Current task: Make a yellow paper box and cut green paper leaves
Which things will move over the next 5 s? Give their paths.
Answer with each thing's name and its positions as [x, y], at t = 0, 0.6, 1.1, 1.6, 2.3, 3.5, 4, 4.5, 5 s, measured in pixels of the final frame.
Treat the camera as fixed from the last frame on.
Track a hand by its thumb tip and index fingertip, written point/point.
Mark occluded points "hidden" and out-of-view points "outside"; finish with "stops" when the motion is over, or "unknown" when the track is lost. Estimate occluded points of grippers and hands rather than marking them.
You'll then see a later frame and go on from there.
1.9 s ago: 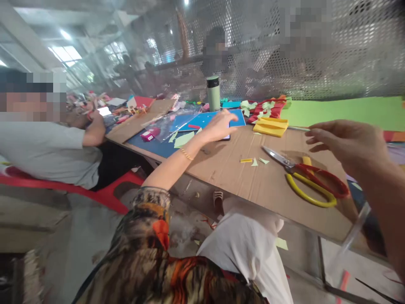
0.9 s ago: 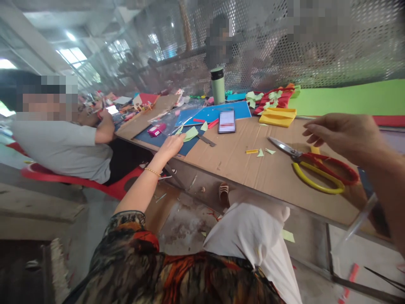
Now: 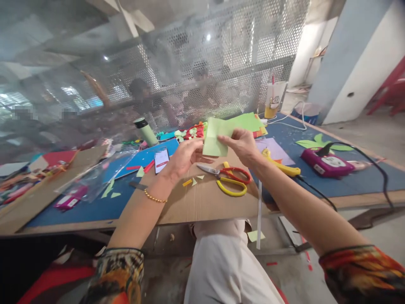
light green folded paper piece: [216, 138] [206, 149] [207, 151] [207, 150] [208, 157] [204, 151] [207, 152] [205, 152] [201, 140]
left hand: [210, 146]/[215, 148] [208, 154]/[207, 155] [208, 152]/[209, 146] [203, 151]/[203, 132] [210, 152]/[207, 156] [207, 148]/[204, 155] [212, 149]/[207, 159] [211, 146]/[200, 160] [203, 142]/[200, 147]
right hand: [211, 139]/[220, 140] [207, 146]/[221, 150] [203, 154]/[216, 154] [203, 154]/[214, 154] [204, 152]/[212, 157] [203, 153]/[212, 157] [205, 150]/[212, 153] [204, 149]/[212, 155] [230, 171]/[236, 176]

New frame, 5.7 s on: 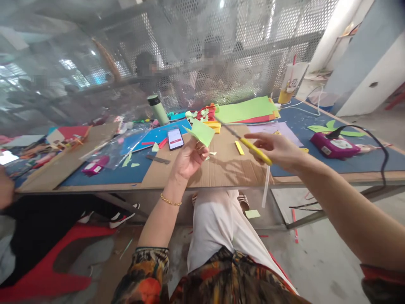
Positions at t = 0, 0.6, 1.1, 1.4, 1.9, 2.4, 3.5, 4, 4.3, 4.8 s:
light green folded paper piece: [201, 133] [196, 145] [196, 148] [196, 148] [196, 148] [203, 149] [217, 163] [216, 166] [206, 146] [212, 119]
scissors with yellow and red handles: [248, 144] [270, 197] [265, 198] [266, 199] [268, 199] [266, 198] [260, 198] [268, 188] [240, 140] [229, 141]
left hand: [196, 135]/[198, 140] [191, 148]/[196, 139] [197, 145]/[201, 141] [196, 148]/[200, 140] [196, 148]/[201, 140] [202, 148]/[201, 155] [219, 161]/[212, 171] [217, 164]/[212, 173] [204, 141]/[200, 151] [209, 118]/[205, 126]
right hand: [243, 151]/[242, 145] [284, 197]/[242, 200] [269, 205]/[245, 210] [272, 207]/[246, 211] [271, 208]/[246, 208] [268, 202]/[244, 209] [254, 188]/[238, 205] [256, 178]/[245, 182] [235, 138]/[238, 141] [231, 121]/[226, 118]

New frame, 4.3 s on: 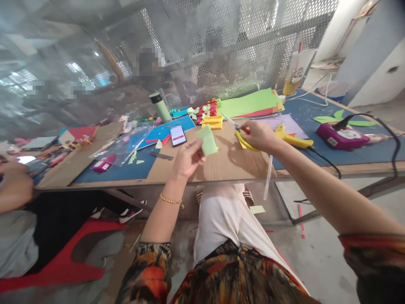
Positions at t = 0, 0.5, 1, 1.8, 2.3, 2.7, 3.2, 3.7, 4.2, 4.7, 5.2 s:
light green folded paper piece: [207, 140] [213, 114] [214, 121] [217, 123] [218, 122] [218, 122] [218, 123] [214, 118] [216, 120] [217, 123] [218, 133]
scissors with yellow and red handles: [241, 133] [231, 135] stops
left hand: [205, 136]/[202, 146] [211, 113]/[207, 121] [216, 122]/[213, 126] [221, 116]/[221, 123] [222, 118]/[221, 125] [224, 120]/[221, 126] [224, 122]/[220, 128] [217, 116]/[214, 121] [219, 120]/[217, 123] [219, 124]/[218, 126] [221, 128]/[217, 132]
right hand: [237, 133]/[240, 135] [233, 115]/[227, 112] [219, 125]/[216, 130] [215, 121]/[222, 124] [213, 118]/[223, 123] [214, 119]/[223, 123] [213, 120]/[223, 124] [221, 107]/[223, 120] [209, 124]/[223, 125] [211, 122]/[224, 129] [210, 128]/[228, 135]

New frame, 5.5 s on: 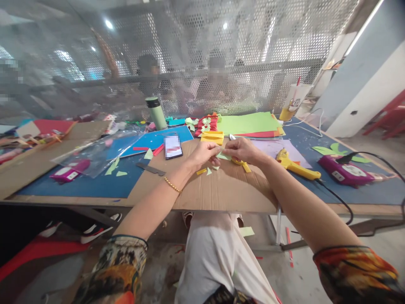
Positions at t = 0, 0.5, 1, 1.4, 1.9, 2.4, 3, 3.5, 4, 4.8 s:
light green folded paper piece: [222, 155] [222, 151] [221, 147] [222, 145] [221, 146] [225, 153] [225, 144] [222, 145] [216, 138] [221, 147]
scissors with yellow and red handles: [237, 158] [237, 158] [237, 158] [237, 158] [237, 158] [237, 158] [237, 158] [237, 158] [237, 158] [238, 150]
left hand: [222, 150]/[221, 154] [223, 145]/[221, 151] [219, 143]/[218, 148] [220, 144]/[215, 150] [223, 141]/[216, 148] [225, 150]/[220, 154] [227, 149]/[221, 154] [230, 147]/[225, 153] [218, 141]/[215, 146] [221, 148]/[217, 153]
right hand: [215, 152]/[231, 157] [217, 149]/[232, 154] [216, 143]/[231, 152] [218, 141]/[229, 150] [215, 139]/[228, 150] [216, 143]/[226, 150] [222, 131]/[230, 144] [217, 139]/[231, 145] [240, 135]/[241, 142] unknown

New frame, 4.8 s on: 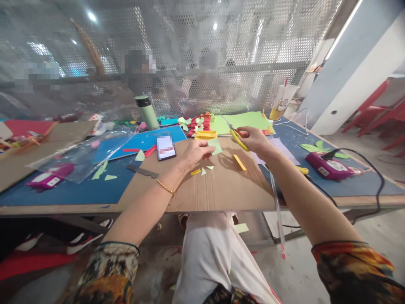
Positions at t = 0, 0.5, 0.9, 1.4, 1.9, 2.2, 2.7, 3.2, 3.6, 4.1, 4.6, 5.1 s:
light green folded paper piece: [215, 147] [202, 127] [205, 129] [209, 134] [209, 134] stops
scissors with yellow and red handles: [233, 148] [233, 140] [230, 146] [227, 147] [224, 148] [223, 147] [226, 146] [229, 145] [236, 149] [237, 149] [234, 150] [234, 150]
left hand: [215, 148]/[211, 153] [206, 130]/[202, 133] [210, 131]/[204, 134] [213, 135]/[209, 138] [213, 136]/[209, 140] [213, 136]/[209, 140] [214, 137]/[210, 141] [213, 139]/[210, 141] stops

